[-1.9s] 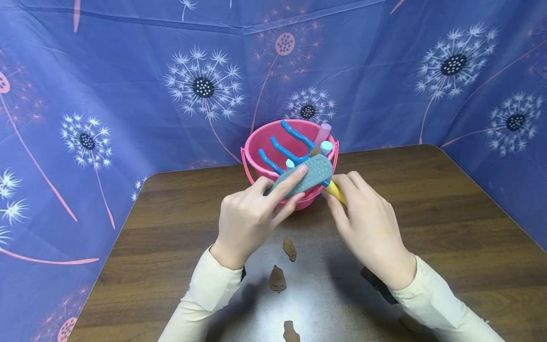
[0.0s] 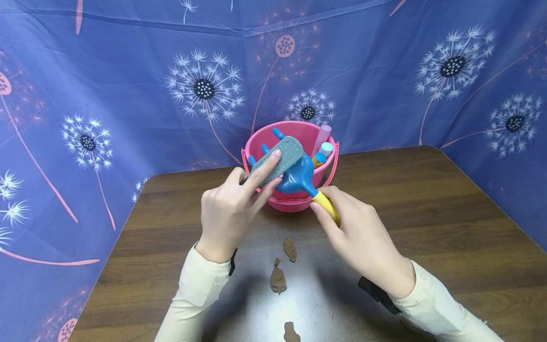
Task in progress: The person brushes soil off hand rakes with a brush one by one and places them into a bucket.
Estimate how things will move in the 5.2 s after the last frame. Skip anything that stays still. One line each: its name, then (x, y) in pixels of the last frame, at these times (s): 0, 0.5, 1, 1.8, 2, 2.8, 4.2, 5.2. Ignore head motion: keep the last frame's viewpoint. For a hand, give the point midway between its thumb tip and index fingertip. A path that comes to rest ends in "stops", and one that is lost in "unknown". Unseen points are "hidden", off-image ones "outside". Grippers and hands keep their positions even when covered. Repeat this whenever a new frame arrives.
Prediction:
grey-green scrub brush: (277, 161) (258, 150) (244, 145) (300, 173) (302, 174) (276, 161) (283, 166) (302, 175)
blue hand rake with yellow handle: (301, 181) (298, 181) (299, 182) (310, 174) (307, 175) (302, 179) (310, 174) (307, 174)
left hand: (285, 170) (262, 159) (246, 151) (302, 182) (308, 185) (284, 168) (290, 176) (307, 185)
right hand: (320, 206) (317, 209) (317, 207) (329, 196) (330, 196) (326, 201) (329, 197) (327, 197)

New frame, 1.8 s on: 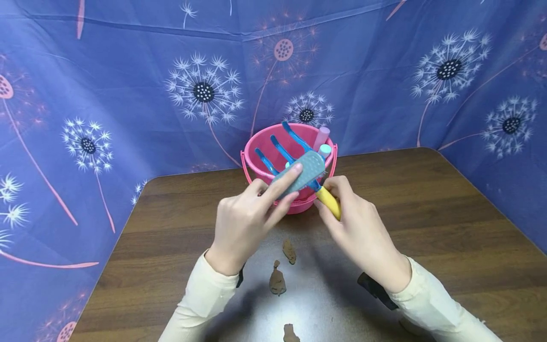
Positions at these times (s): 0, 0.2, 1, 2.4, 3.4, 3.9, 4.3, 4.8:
grey-green scrub brush: (298, 174) (300, 175) (274, 162) (281, 167) (300, 175) (267, 160) (259, 154) (311, 183)
blue hand rake with yellow handle: (309, 175) (305, 176) (300, 180) (309, 175) (306, 175) (296, 182) (303, 174) (308, 167)
left hand: (300, 183) (306, 185) (283, 169) (288, 177) (305, 186) (278, 169) (267, 162) (316, 192)
right hand: (328, 196) (328, 197) (324, 202) (327, 198) (325, 198) (316, 205) (322, 198) (330, 190)

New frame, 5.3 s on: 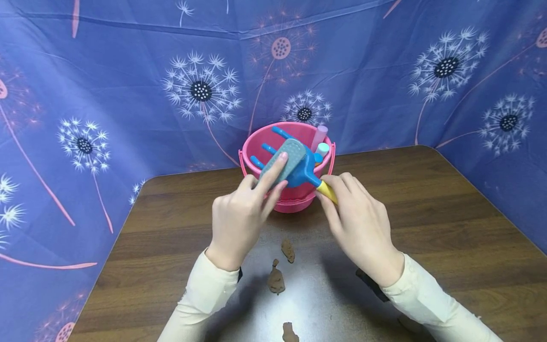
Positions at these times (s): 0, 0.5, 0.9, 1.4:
grey-green scrub brush: (283, 163) (250, 150) (245, 149) hidden
left hand: (293, 173) (257, 156) (247, 151) unknown
right hand: (326, 190) (322, 192) (340, 184) unknown

